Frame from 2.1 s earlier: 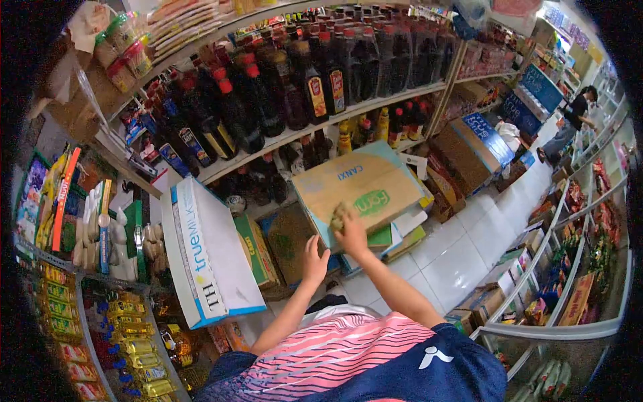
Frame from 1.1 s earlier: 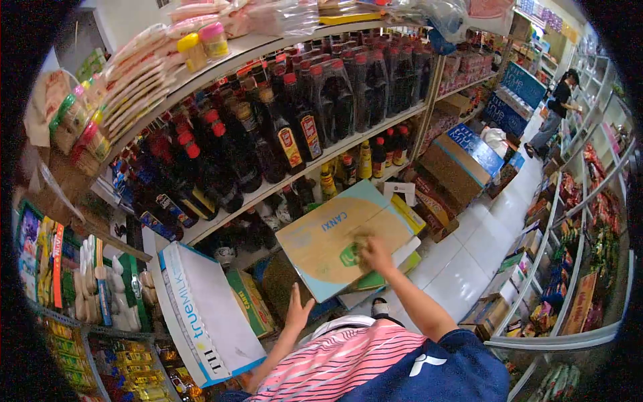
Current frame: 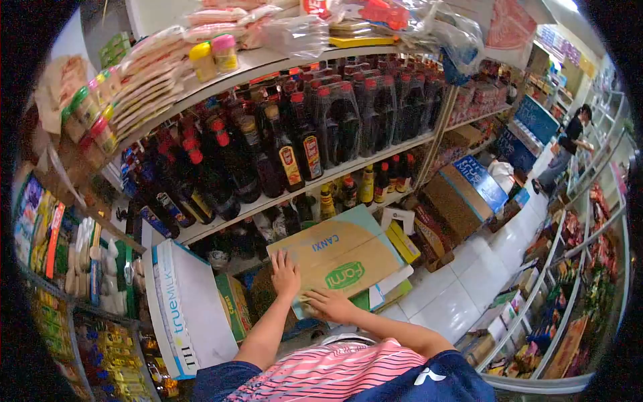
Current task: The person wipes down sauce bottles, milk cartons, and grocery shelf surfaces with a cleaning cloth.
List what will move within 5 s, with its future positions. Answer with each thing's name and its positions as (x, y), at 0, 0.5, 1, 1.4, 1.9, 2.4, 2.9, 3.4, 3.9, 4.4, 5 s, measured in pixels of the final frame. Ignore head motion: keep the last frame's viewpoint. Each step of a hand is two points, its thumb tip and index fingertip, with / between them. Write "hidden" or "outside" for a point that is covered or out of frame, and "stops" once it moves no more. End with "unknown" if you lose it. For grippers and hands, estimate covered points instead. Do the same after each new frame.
yellow-green cleaning cloth: (309, 306) (331, 277) (367, 251) (310, 298) (317, 275) (361, 248) (366, 275) (295, 298) (293, 245) (356, 205) (322, 225)
left hand: (297, 266)/(288, 251) (293, 266)/(281, 253) (282, 270)/(273, 272) stops
right hand: (321, 308)/(310, 297) (331, 286)/(335, 268) (365, 256)/(371, 239) (321, 307)/(311, 285) (318, 283)/(320, 267) (358, 254)/(364, 239) (368, 279)/(368, 260) (301, 302)/(293, 284) (294, 250)/(296, 233) (350, 212)/(355, 198) (326, 230)/(327, 216)

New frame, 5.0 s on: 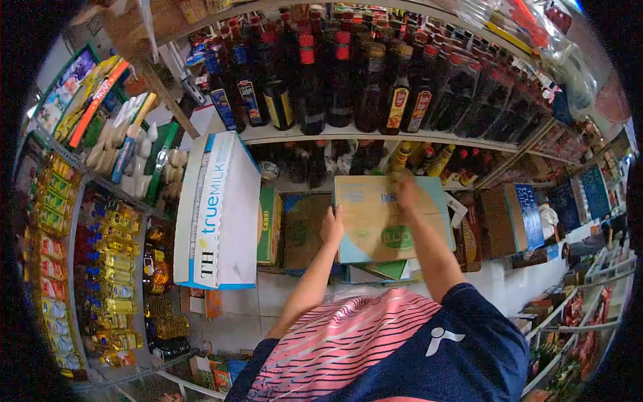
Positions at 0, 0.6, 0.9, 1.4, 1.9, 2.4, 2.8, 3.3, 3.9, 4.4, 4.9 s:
yellow-green cleaning cloth: (396, 179) (355, 200) (347, 181) (323, 207) (331, 187) (331, 204) (332, 218) (341, 242) (374, 256) (361, 275) (394, 266)
left hand: (340, 206)/(331, 207) (359, 206)/(351, 188) (353, 187)/(341, 176) (328, 199)/(320, 204) (330, 176)/(325, 175) (328, 196)/(338, 200) (337, 212)/(331, 211) (352, 248)/(341, 242) (371, 228)/(370, 218) (368, 226)/(369, 213) (369, 227)/(369, 213)
right hand: (398, 186)/(404, 172) (362, 194)/(359, 188) (374, 210)/(380, 197) (372, 209)/(380, 195) (372, 209)/(378, 195) (371, 210)/(379, 195) (372, 210)/(380, 196) (374, 210)/(380, 197) (382, 260)/(382, 247) (369, 265)/(361, 264) (407, 252)/(395, 249)

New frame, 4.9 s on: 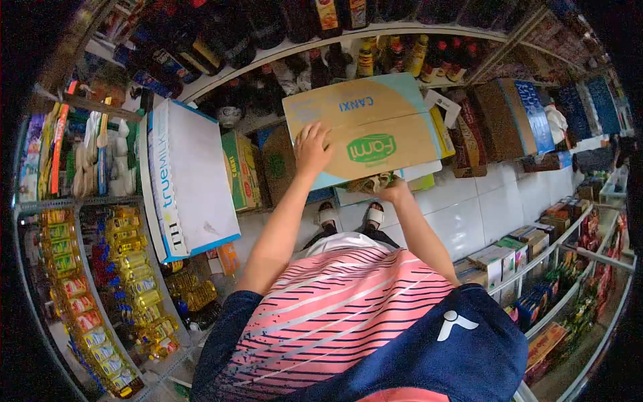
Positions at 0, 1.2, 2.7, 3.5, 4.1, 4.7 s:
yellow-green cleaning cloth: (374, 184) (438, 160) (415, 77) (434, 160) (399, 127) (331, 98)
left hand: (330, 145)/(326, 129) (342, 143)/(333, 120) (371, 128)/(339, 91) (374, 125)/(342, 87) (390, 128)/(373, 108) (342, 107)/(326, 90)
right hand: (386, 165)/(371, 164) (452, 145)/(441, 143) (417, 79)/(412, 74) (430, 140)/(426, 140) (412, 125)/(409, 112) (409, 148)/(413, 133)

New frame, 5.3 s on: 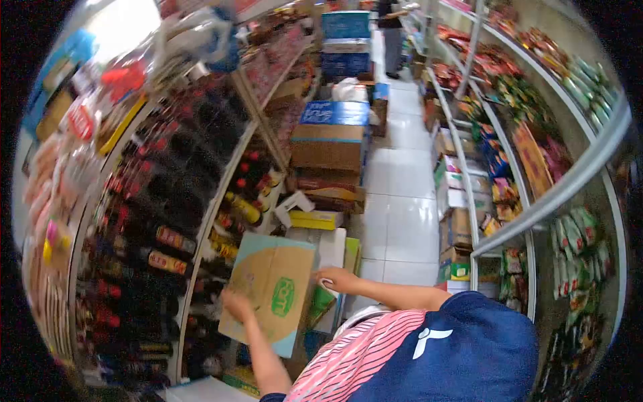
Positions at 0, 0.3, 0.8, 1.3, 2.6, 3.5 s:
yellow-green cleaning cloth: (229, 292) (235, 298) (414, 215) (512, 192) (531, 181) (512, 141)
left hand: (237, 292)/(228, 289) (241, 292)/(232, 289) (416, 210)/(410, 208) (506, 174)/(517, 188) (510, 138)/(512, 130) (510, 138)/(512, 131)
right hand: (323, 283)/(319, 279) (409, 263)/(406, 261) (459, 238)/(461, 226) (506, 196)/(518, 186) (522, 179)/(530, 178) (509, 145)/(514, 140)

